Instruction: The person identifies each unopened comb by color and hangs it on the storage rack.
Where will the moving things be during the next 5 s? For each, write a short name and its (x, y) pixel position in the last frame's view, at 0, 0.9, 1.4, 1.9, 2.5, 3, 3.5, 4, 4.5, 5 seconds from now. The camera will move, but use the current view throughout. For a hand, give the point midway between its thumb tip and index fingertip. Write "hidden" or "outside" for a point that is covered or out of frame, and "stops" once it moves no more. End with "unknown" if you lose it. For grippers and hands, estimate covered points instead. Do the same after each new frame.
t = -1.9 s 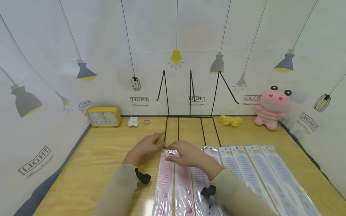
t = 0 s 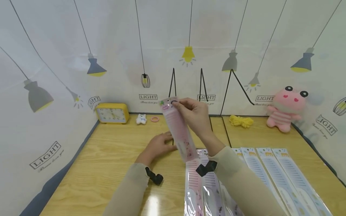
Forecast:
pink comb in clear packet: (180, 130) (176, 104) (172, 104) (179, 103) stops
pink comb in clear packet: (194, 185) (194, 185) (194, 185) (194, 185) (194, 185) (194, 185) (194, 183) (193, 182) (196, 173) (195, 173)
right hand: (174, 105) (177, 83) (176, 85) (187, 97) (194, 149) (195, 152) (195, 150) (195, 151) (201, 139) (200, 139)

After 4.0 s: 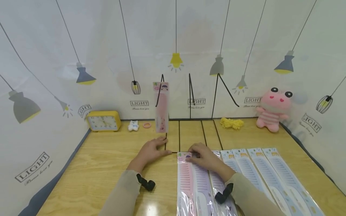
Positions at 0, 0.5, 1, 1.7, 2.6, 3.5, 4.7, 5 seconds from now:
pink comb in clear packet: (185, 185) (188, 176) (187, 176) (187, 174) (169, 130) (164, 130) (167, 118) (166, 113)
right hand: (187, 154) (192, 142) (191, 142) (192, 140) (162, 106) (162, 105) (168, 114) (168, 112)

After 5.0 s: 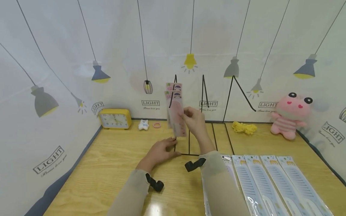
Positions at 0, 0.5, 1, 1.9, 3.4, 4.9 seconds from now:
purple comb in clear packet: (206, 191) (206, 191) (206, 191) (206, 191) (212, 195) (217, 186)
right hand: (179, 113) (180, 110) (182, 110) (215, 143) (211, 166) (218, 150)

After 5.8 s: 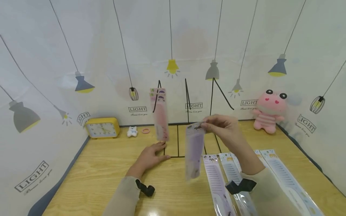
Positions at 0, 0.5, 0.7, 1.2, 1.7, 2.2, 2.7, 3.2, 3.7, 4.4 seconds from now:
purple comb in clear packet: (194, 151) (196, 135) (195, 133) (194, 135) (192, 133) (182, 128) (185, 122) (188, 119) (188, 116) (185, 114)
right hand: (203, 126) (200, 108) (199, 108) (196, 110) (195, 109) (190, 118) (190, 116) (192, 108) (192, 108) (197, 104)

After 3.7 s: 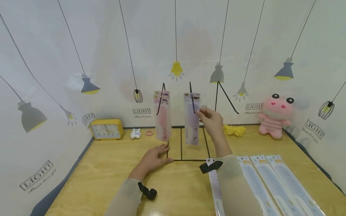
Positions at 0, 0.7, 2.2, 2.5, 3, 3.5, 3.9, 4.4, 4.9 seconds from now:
purple comb in clear packet: (216, 190) (216, 190) (220, 189) (220, 189) (220, 188) (221, 189) (221, 186) (221, 188) (223, 185)
right hand: (196, 111) (201, 107) (216, 159) (215, 159) (215, 159) (218, 159) (219, 156) (219, 157) (220, 154)

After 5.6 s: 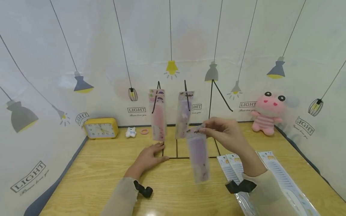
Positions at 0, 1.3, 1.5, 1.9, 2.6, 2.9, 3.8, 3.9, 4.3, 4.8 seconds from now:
purple comb in clear packet: (198, 155) (191, 135) (192, 136) (191, 135) (187, 130) (185, 126) (188, 121) (188, 121) (188, 119) (185, 116)
right hand: (202, 130) (195, 113) (194, 113) (194, 113) (192, 108) (189, 117) (190, 116) (190, 116) (190, 117) (191, 114)

